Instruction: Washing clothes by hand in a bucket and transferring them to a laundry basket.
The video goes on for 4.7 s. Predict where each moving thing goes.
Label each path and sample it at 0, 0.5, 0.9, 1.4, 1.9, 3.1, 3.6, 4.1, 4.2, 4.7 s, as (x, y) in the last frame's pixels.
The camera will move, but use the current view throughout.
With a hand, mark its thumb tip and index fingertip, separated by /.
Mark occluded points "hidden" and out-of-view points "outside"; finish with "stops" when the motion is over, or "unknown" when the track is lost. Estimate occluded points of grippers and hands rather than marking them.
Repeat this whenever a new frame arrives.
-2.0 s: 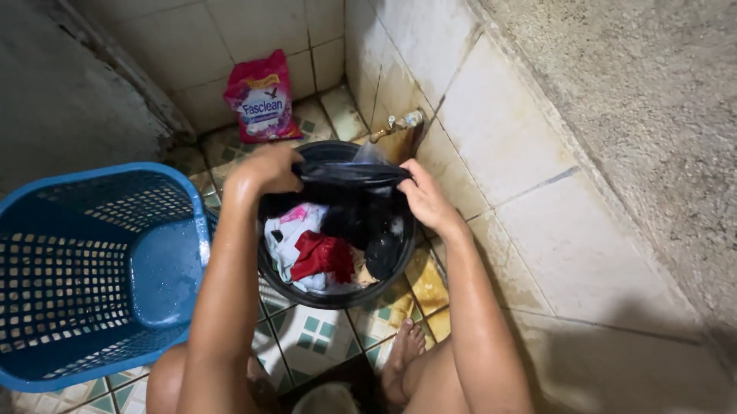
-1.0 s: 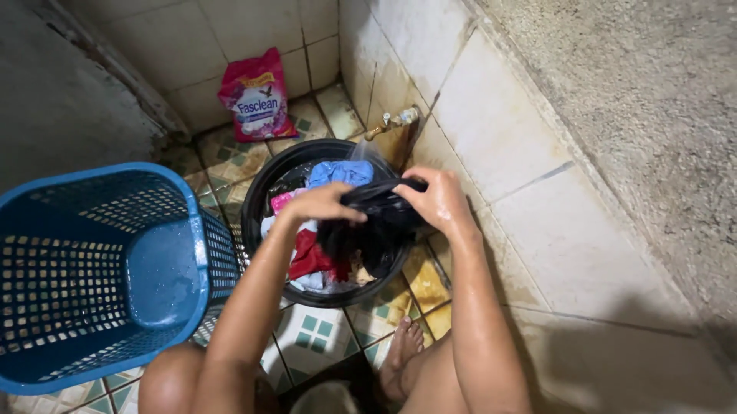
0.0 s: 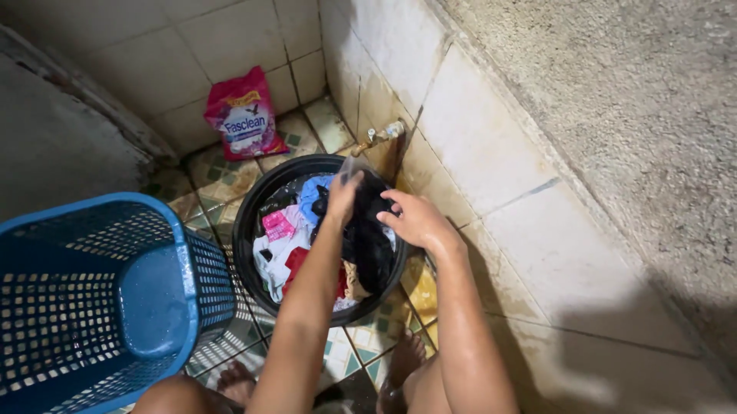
black garment: (366, 219) (363, 210) (357, 201) (335, 168) (341, 184) (361, 202) (356, 198) (338, 220) (331, 218) (340, 223)
left hand: (362, 171)/(363, 170) (370, 169)/(365, 164) (330, 146)/(332, 148) (293, 113)/(303, 128) (313, 143)/(316, 148) (327, 142)/(334, 149) (316, 150)/(326, 160) (293, 184)/(293, 178) (298, 178)/(292, 175) (310, 195)/(324, 196)
right hand: (380, 218)/(384, 193) (395, 204)/(399, 186) (393, 209)/(399, 191) (393, 208)/(398, 189) (395, 207)/(400, 189) (395, 207)/(400, 190) (372, 175)/(355, 169) (358, 199)/(334, 206) (375, 191)/(337, 207) (351, 202)/(352, 194)

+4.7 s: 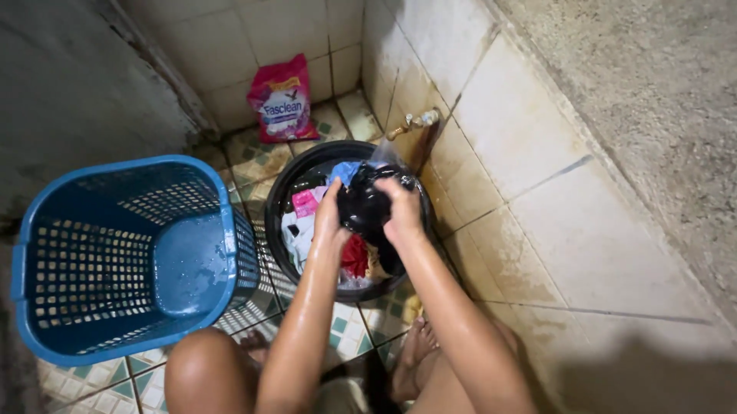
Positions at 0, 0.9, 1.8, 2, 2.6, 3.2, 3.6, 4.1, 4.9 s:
black garment: (365, 202) (332, 236) (339, 196) (358, 208) (401, 185) (396, 191) (364, 181) (356, 236) (177, 210)
left hand: (338, 174)/(351, 176) (377, 219)/(377, 220) (323, 188)/(313, 187) (357, 209)/(352, 200) (376, 153)/(376, 158) (387, 160)/(381, 160) (345, 166)/(353, 166) (362, 221)/(358, 223) (149, 168)/(144, 177)
right hand: (379, 181)/(380, 174) (313, 275)/(308, 259) (366, 193)/(346, 197) (365, 187)/(333, 196) (411, 156)/(404, 158) (413, 170)/(384, 172) (348, 170)/(358, 149) (306, 278)/(304, 273) (355, 221)/(357, 205)

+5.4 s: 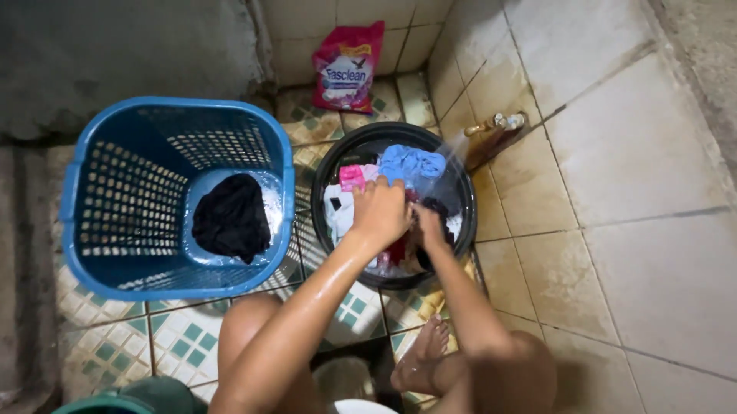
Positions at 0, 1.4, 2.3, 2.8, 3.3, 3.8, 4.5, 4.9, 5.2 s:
black garment: (432, 221) (559, 217) (415, 210) (384, 191) (424, 206) (522, 177) (428, 198) (427, 204) (417, 196)
left hand: (406, 207)/(394, 190) (452, 243)/(451, 202) (407, 199)/(393, 160) (414, 213)/(402, 186) (396, 216)/(397, 185) (434, 214)/(434, 189) (425, 166)/(428, 162) (411, 156)/(416, 159) (408, 161)/(406, 164)
right hand: (407, 218)/(406, 207) (610, 202)/(631, 187) (424, 210)/(427, 178) (397, 222)/(404, 212) (450, 220)/(436, 199) (551, 187)/(579, 149) (446, 182)/(426, 178) (458, 192)/(433, 183) (462, 182)/(411, 171)

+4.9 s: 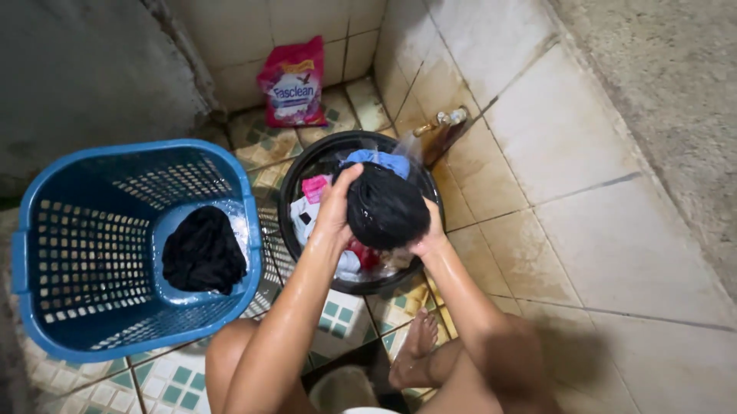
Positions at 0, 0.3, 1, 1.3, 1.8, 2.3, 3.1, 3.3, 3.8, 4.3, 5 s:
black garment: (386, 207) (374, 201) (356, 250) (355, 266) (336, 265) (396, 209) (186, 235) stops
pink and pale blue garment: (317, 189) (317, 189) (317, 189) (317, 189) (317, 189) (317, 189) (317, 189) (316, 192) (359, 218) (424, 190) (421, 201)
left hand: (357, 165)/(364, 167) (356, 170)/(355, 173) (383, 213)/(388, 215) (390, 247)/(387, 230) (371, 239)/(374, 228) (349, 219)/(343, 206) (360, 235)/(358, 229) (358, 231)/(356, 224) (346, 222)/(346, 214) (371, 229)/(350, 190) (368, 196)/(375, 158)
right hand: (412, 192)/(388, 186) (412, 182)/(364, 179) (337, 289)/(339, 266) (334, 312)/(324, 303) (324, 301)/(317, 287) (402, 198)/(412, 173) (352, 185)/(347, 183) (334, 209)/(331, 195) (363, 224)/(357, 216) (479, 190)/(459, 159) (450, 188)/(459, 160)

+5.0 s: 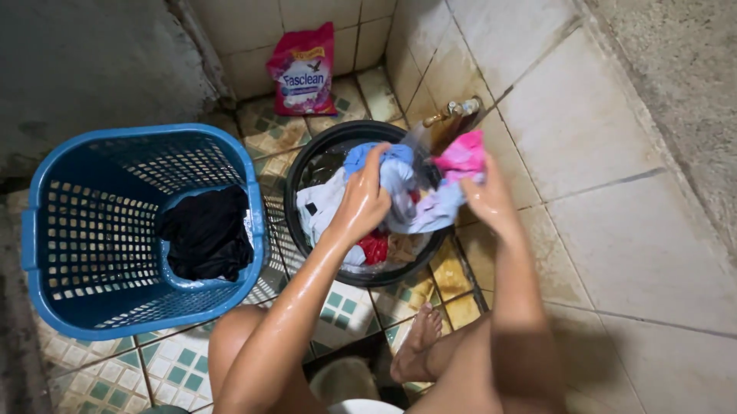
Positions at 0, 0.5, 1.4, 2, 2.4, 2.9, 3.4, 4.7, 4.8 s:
pink and pale blue garment: (432, 190) (388, 201) (394, 186) (410, 196) (400, 172) (387, 194) (385, 199) (401, 195) (394, 212)
left hand: (378, 184)/(386, 145) (370, 246)/(368, 227) (395, 220)/(387, 209) (440, 126)/(411, 125) (370, 147)/(365, 149) (384, 220)/(371, 210) (370, 216)/(365, 212) (374, 178)/(371, 163) (378, 201)/(376, 191)
right hand: (464, 178)/(474, 149) (424, 210)/(425, 178) (425, 207)/(425, 179) (417, 194)/(412, 188) (438, 179)/(442, 173) (423, 197)/(430, 173) (420, 201)/(421, 180) (428, 197)/(426, 178) (436, 190)/(439, 168)

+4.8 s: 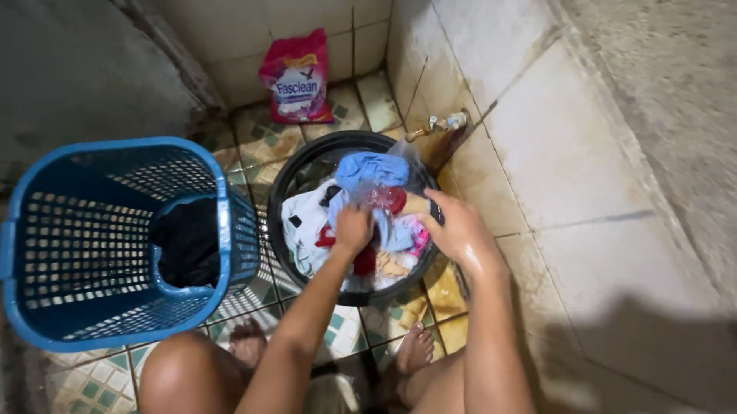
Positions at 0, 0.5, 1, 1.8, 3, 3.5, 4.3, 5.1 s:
pink and pale blue garment: (386, 230) (382, 231) (387, 188) (362, 208) (374, 253) (355, 264) (177, 226) (190, 224)
left hand: (371, 217)/(370, 205) (367, 238)/(363, 229) (373, 175)/(372, 179) (338, 176)/(337, 172) (391, 263)/(376, 250) (378, 249)/(374, 244) (265, 181)/(215, 156) (347, 251)/(342, 220)
right hand: (417, 218)/(424, 192) (418, 224)/(427, 200) (416, 188)/(423, 195) (390, 189)/(374, 189) (313, 315)/(309, 306) (322, 300)/(320, 290) (388, 248)/(386, 229) (396, 197)/(393, 205)

